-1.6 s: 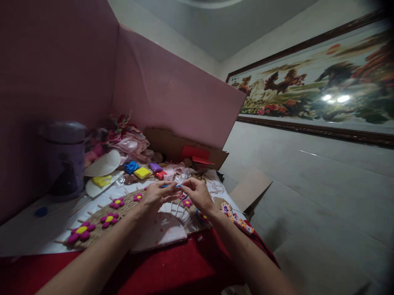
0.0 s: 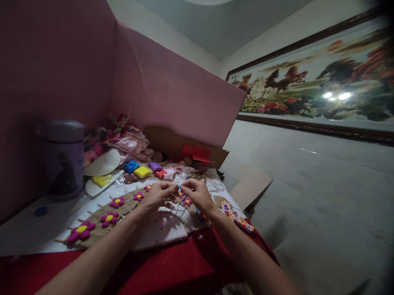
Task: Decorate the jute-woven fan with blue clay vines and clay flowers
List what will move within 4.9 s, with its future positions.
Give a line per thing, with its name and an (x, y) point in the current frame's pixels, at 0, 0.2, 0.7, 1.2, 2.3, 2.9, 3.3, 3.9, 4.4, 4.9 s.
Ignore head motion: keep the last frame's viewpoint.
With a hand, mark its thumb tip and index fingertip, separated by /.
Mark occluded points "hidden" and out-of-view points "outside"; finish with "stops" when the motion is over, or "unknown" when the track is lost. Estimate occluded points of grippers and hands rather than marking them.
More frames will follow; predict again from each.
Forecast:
thin blue clay strand: (179, 188) (179, 188) (180, 188) (180, 188) (181, 191) stops
left hand: (181, 185)/(177, 191) (181, 184)/(177, 195) (182, 188)/(179, 192) (182, 188)/(181, 191) (182, 184)/(184, 195) (183, 189)/(181, 195) (183, 189)/(181, 194) (184, 190)/(182, 196) (183, 191)/(183, 195) (184, 191)/(180, 195)
right hand: (180, 187)/(181, 190) (180, 187)/(181, 190) (179, 188)/(181, 190) (179, 188)/(181, 190) (184, 188)/(184, 190) (181, 192)/(183, 192) (183, 191)/(183, 190) (183, 187)/(183, 189) (189, 179)/(187, 187) (185, 195)/(186, 188)

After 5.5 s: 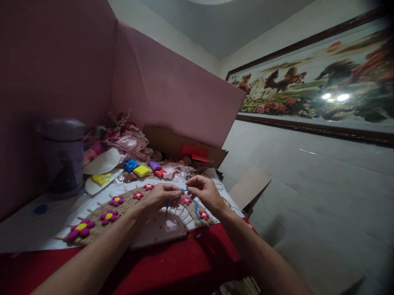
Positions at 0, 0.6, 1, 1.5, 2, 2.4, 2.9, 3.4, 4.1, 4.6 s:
thin blue clay strand: (181, 192) (174, 196) (175, 195) (171, 195) (172, 193) (170, 197) (168, 199) (165, 186) (161, 179) (158, 175)
floral-patterned hot glue gun: (232, 211) (232, 211) (232, 211) (232, 211) (232, 211) (232, 211) (232, 211) (230, 211) (243, 191) (199, 189)
left hand: (185, 194)/(183, 196) (183, 190)/(180, 196) (183, 189)/(182, 195) (182, 188)/(179, 196) (179, 182)/(182, 189) (182, 186)/(178, 195) (183, 187)/(178, 195) (172, 171)/(174, 178) (164, 165)/(166, 172) (162, 163)/(164, 170)
right hand: (186, 189)/(187, 186) (186, 187)/(186, 186) (187, 191)/(184, 187) (188, 189)/(185, 187) (189, 185)/(183, 185) (186, 184)/(183, 185) (193, 182)/(188, 180) (235, 218)/(234, 211) (235, 197)/(238, 204) (191, 194)/(200, 199)

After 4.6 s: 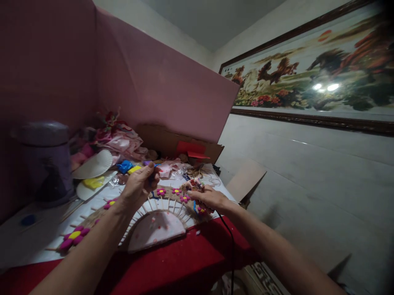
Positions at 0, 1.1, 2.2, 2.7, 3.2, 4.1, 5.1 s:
thin blue clay strand: (153, 176) (153, 181) (151, 181) (151, 182) (150, 182) (150, 180) (138, 173)
floral-patterned hot glue gun: (195, 188) (184, 188) (180, 185) (179, 182) (176, 181) hidden (164, 177)
left hand: (156, 164)/(159, 171) (157, 166)/(160, 173) (156, 164)/(159, 172) (156, 165)/(160, 172) (155, 165)/(160, 172) (155, 164)/(158, 172) (138, 159)/(141, 163)
right hand: (188, 192)/(197, 197) (177, 192)/(185, 199) (171, 188)/(179, 194) (170, 187)/(179, 193) (170, 186)/(177, 189) unknown

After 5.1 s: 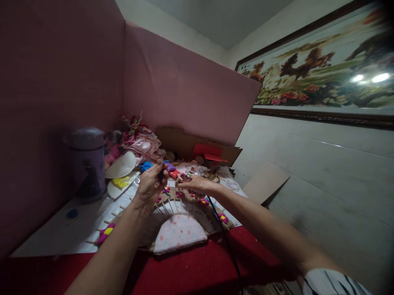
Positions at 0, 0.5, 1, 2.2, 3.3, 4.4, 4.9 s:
right hand: (176, 186)/(187, 189) (172, 188)/(186, 194) (174, 187)/(184, 193) (172, 193)/(183, 196) (171, 190)/(181, 196) unknown

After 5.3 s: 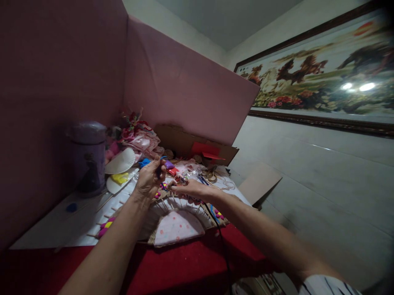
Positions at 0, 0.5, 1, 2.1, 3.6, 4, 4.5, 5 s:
thin blue clay strand: (160, 171) (161, 174) (167, 176) (186, 173) (182, 183) stops
floral-patterned hot glue gun: (180, 181) (224, 168) (243, 207) (256, 203) stops
left hand: (159, 158)/(164, 161) (160, 159)/(164, 161) (170, 161)/(172, 166) (193, 156)/(194, 170) (176, 179)/(177, 181) stops
right hand: (170, 187)/(180, 195) (221, 166)/(218, 178) (251, 219)/(242, 207) (192, 165)/(191, 166) (192, 185)/(189, 186) stops

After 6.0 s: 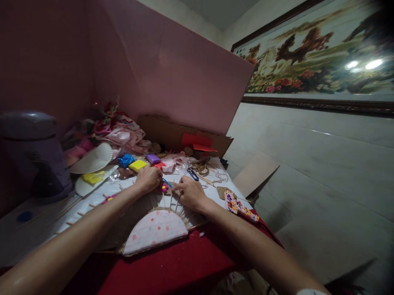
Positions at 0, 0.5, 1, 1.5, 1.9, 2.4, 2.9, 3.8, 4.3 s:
left hand: (158, 177)/(161, 179) (159, 177)/(161, 178) (160, 177)/(161, 179) (160, 177)/(159, 181) (159, 174)/(160, 177) (156, 183)/(153, 182) (154, 178)/(157, 180) (154, 183)/(152, 188) (154, 183)/(152, 188)
right hand: (178, 192)/(172, 191) (178, 191)/(173, 193) (173, 189)/(169, 187) (172, 187)/(167, 184) (169, 187)/(164, 184) (170, 188)/(164, 183) (173, 187)/(165, 182) (168, 186)/(162, 181) (162, 185)/(158, 181)

